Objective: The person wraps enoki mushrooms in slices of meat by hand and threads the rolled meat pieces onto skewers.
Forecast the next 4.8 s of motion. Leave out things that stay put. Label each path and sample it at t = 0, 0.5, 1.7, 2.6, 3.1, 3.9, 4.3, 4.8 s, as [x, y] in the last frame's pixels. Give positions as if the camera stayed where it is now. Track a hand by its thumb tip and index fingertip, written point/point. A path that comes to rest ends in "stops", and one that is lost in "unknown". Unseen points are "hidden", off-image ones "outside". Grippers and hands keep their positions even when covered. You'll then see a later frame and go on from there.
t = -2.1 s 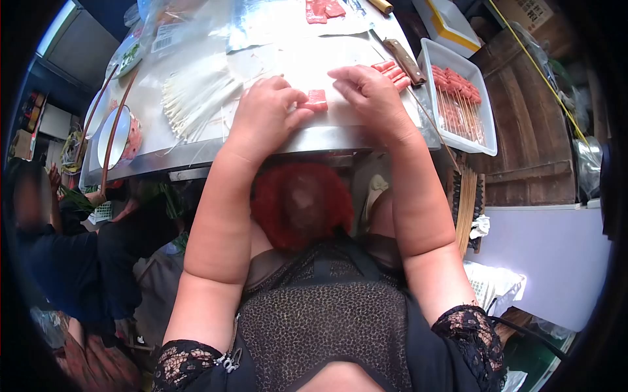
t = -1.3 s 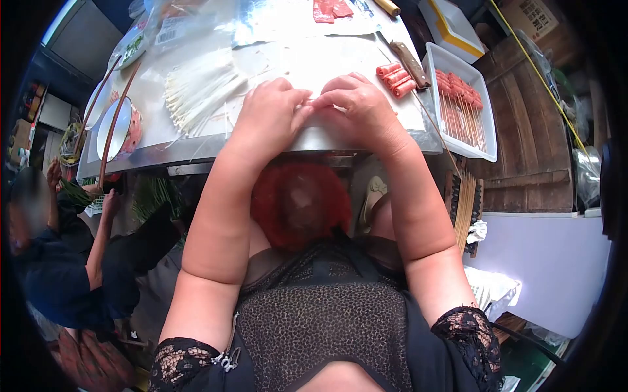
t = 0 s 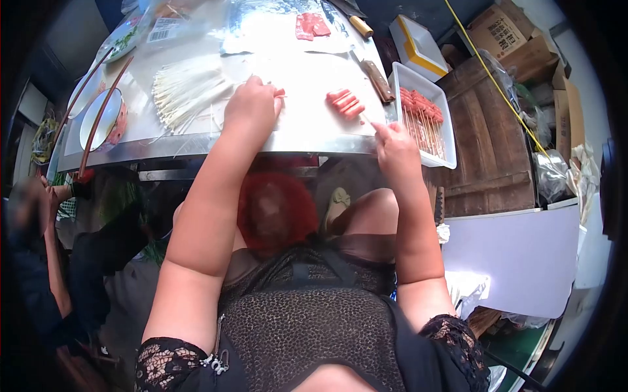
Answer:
thin red meat slice wrapped around enoki: [279, 93] [277, 89] [275, 95] [283, 135] [290, 169] [257, 164] [199, 163] [197, 150]
bamboo skewer loaded with meat rolls: [347, 105] [311, 131] [291, 110] [246, 179] [283, 204] [273, 201] [212, 183] [212, 170]
bare bamboo skewer: hidden hidden hidden hidden [422, 222] [342, 237] [310, 253] [322, 238]
left hand: [280, 98]/[274, 94] [279, 93]/[266, 91] [274, 96]/[271, 96] [226, 148]/[252, 146] [274, 176]/[298, 164] [260, 186]/[275, 158] [202, 179]/[206, 148] [206, 165]/[208, 130]
right hand: [379, 136]/[373, 127] [350, 159]/[346, 151] [324, 134]/[324, 131] [419, 215]/[418, 212] [413, 235]/[415, 237] [378, 270]/[371, 258] [347, 278]/[342, 268] [354, 266]/[349, 254]

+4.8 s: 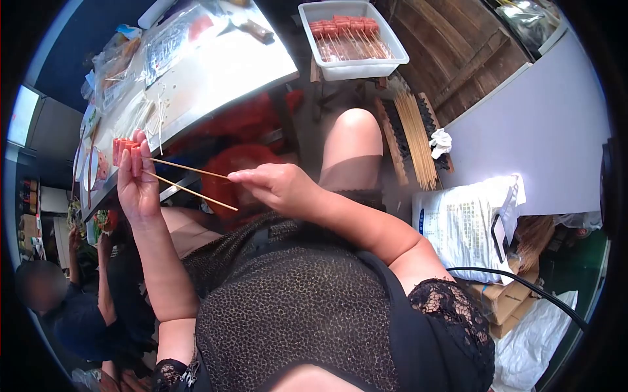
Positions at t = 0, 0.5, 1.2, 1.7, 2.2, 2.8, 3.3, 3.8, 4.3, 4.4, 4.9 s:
thin red meat slice wrapped around enoki: [117, 151] [114, 143] [113, 142] [107, 140] [124, 137] [162, 121] hidden hidden hidden hidden hidden
bamboo skewer loaded with meat rolls: [133, 159] [143, 143] [149, 145] [147, 140] [167, 138] [196, 133] [325, 16] [318, 29] stops
bare bamboo skewer: [190, 169] [191, 162] [190, 163] [179, 152] [180, 145] [211, 144] [336, 26] hidden hidden hidden hidden
left hand: [123, 157]/[120, 138] [127, 145]/[117, 132] [135, 146]/[126, 129] [94, 140]/[107, 121] [114, 140]/[122, 119] [154, 121]/[164, 110] [190, 100]/[192, 93] [187, 106]/[191, 96] [182, 113]/[188, 104] [180, 115]/[187, 106] [179, 121]/[184, 110]
right hand: [252, 189]/[233, 178] [254, 186]/[238, 175] [241, 186]/[224, 172] [240, 180]/[221, 167] [240, 167]/[218, 156] [248, 177]/[242, 145] [339, 39]/[341, 33] [322, 66]/[318, 62] [293, 100]/[289, 97] [288, 94]/[283, 90] [288, 97]/[291, 93]

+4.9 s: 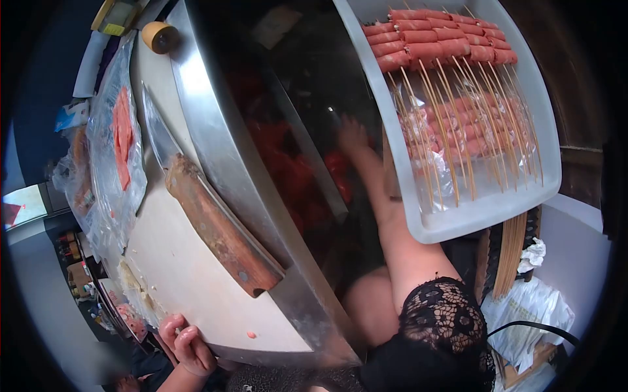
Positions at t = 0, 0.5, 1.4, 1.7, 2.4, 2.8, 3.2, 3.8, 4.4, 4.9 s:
purple translucent lighter: [335, 117] [336, 118] [398, 254] outside outside outside outside outside outside outside
left hand: [194, 336]/[192, 332] [196, 338]/[194, 333] [193, 335]/[191, 326] [220, 386]/[206, 383] outside outside outside outside outside outside
right hand: [335, 126]/[339, 117] [346, 126]/[346, 125] [398, 258]/[396, 251] [438, 385]/[439, 370] outside outside outside outside outside outside

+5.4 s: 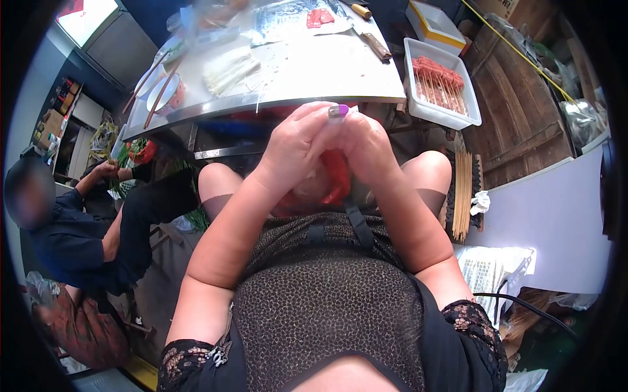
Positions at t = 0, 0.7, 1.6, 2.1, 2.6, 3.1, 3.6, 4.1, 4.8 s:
purple translucent lighter: [337, 115] [343, 120] [325, 123] [354, 76] outside outside hidden hidden hidden
left hand: [335, 127]/[339, 116] [340, 134]/[343, 120] [326, 127]/[330, 120] [326, 114]/[331, 114] [331, 135]/[330, 130] [334, 127]/[335, 126] [333, 151]/[336, 149] [326, 177]/[332, 167] [306, 98]/[308, 92]
right hand: [350, 109]/[323, 114] [354, 108]/[328, 121] [344, 117]/[318, 126] [359, 96]/[351, 96] outside outside [374, 6]/[372, 1] [425, 234]/[424, 223] [343, 152]/[335, 141]

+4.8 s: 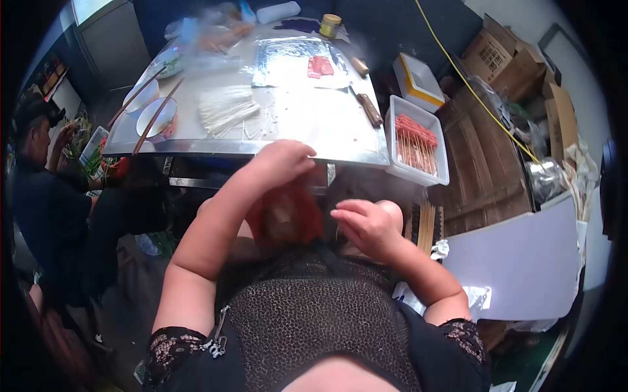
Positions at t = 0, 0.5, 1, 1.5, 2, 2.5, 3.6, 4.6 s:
thin red meat slice: [315, 68] [313, 67] [314, 64] [300, 122] [306, 120] stops
small bunch of enoki mushrooms: hidden hidden [240, 106] [254, 94] [273, 109] [292, 121] [300, 122] [310, 123]
thin bunch of enoki mushrooms: hidden hidden hidden hidden hidden [266, 106] [251, 120] [251, 120]
left hand: [310, 164]/[311, 156] [260, 102]/[260, 96] [243, 112]/[240, 107] [254, 98]/[252, 96] [275, 105]/[275, 97] [265, 108]/[266, 99] [302, 118]/[308, 130] [304, 118]/[306, 120]
right hand: [342, 222]/[337, 212] [315, 75]/[320, 75] [318, 61]/[322, 64] [303, 131]/[304, 127] [281, 102]/[281, 104] [292, 109]/[290, 114] [311, 114]/[303, 112] [309, 127]/[307, 133]

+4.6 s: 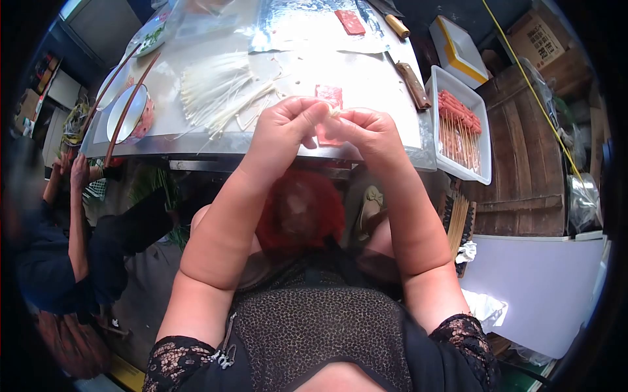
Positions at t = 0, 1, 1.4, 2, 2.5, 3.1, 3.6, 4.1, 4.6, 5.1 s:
thin red meat slice: [329, 115] [329, 115] [329, 117] [332, 114] [334, 113] [337, 113] [342, 121] [344, 120] [347, 122] [344, 137]
small bunch of enoki mushrooms: [332, 113] [333, 123] [331, 127] [327, 133] [329, 133] [333, 134] hidden hidden hidden hidden
left hand: [321, 106]/[326, 106] [328, 120]/[332, 123] [330, 128]/[329, 128] [324, 140]/[325, 132] [329, 131]/[324, 126] [329, 138]/[324, 134] [329, 143]/[323, 138] [328, 138]/[322, 131] [327, 135]/[325, 127] [326, 148]/[329, 131]
right hand: [329, 121]/[327, 126] [336, 131]/[340, 129] [335, 136]/[343, 133] [337, 136]/[341, 133] [338, 135]/[342, 132] [341, 138]/[345, 136] [341, 148]/[342, 140] [340, 145]/[345, 139] [341, 139]/[340, 123] [342, 148]/[344, 141]

